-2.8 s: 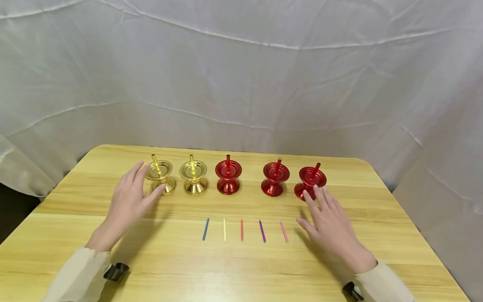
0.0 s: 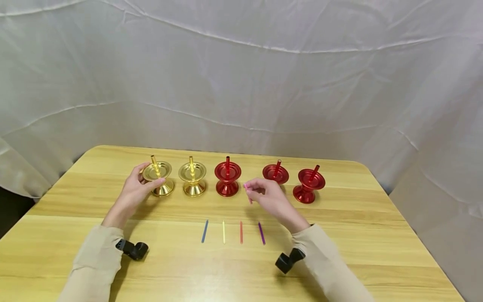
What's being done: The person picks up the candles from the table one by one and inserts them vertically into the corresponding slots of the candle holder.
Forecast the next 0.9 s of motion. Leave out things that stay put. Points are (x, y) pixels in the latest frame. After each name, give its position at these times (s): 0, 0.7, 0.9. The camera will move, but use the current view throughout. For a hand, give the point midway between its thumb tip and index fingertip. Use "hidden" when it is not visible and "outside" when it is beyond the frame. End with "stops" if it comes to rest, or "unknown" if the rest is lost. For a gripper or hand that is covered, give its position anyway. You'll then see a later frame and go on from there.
pink candle: (248, 193) (214, 164) (200, 157)
right hand: (246, 190) (212, 162) (199, 155)

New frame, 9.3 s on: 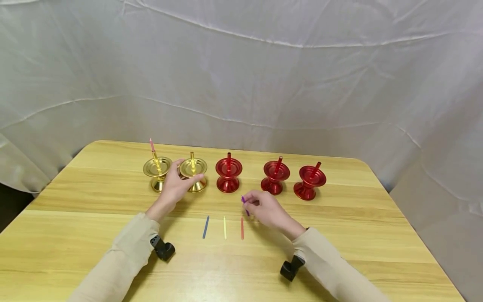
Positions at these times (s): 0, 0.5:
purple candle: (245, 206) (229, 173)
right hand: (244, 203) (228, 171)

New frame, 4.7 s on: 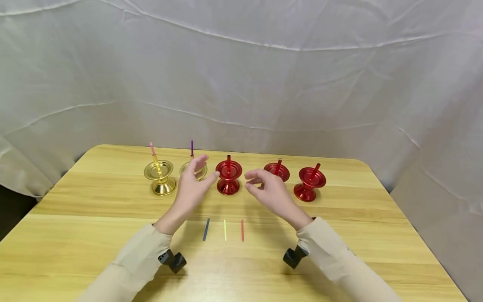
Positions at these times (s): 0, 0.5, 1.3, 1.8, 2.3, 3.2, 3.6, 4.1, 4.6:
coral red candle: (242, 231) (242, 231) (242, 230) (242, 228) (242, 224) (246, 207) (250, 177) (235, 154) (229, 146)
left hand: (214, 164) (225, 168) (229, 170) stops
right hand: (246, 181) (252, 209) (244, 226) (242, 230) (248, 228) (248, 208) (248, 172) (235, 151) (228, 142)

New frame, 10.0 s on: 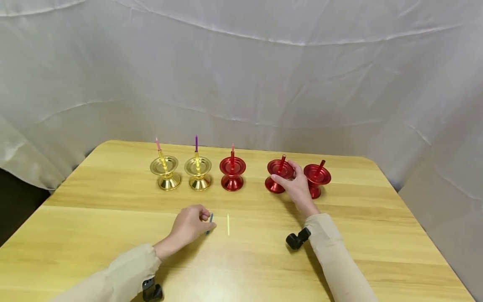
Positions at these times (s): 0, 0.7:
blue candle: (210, 223) (220, 190)
left hand: (213, 223) (223, 188)

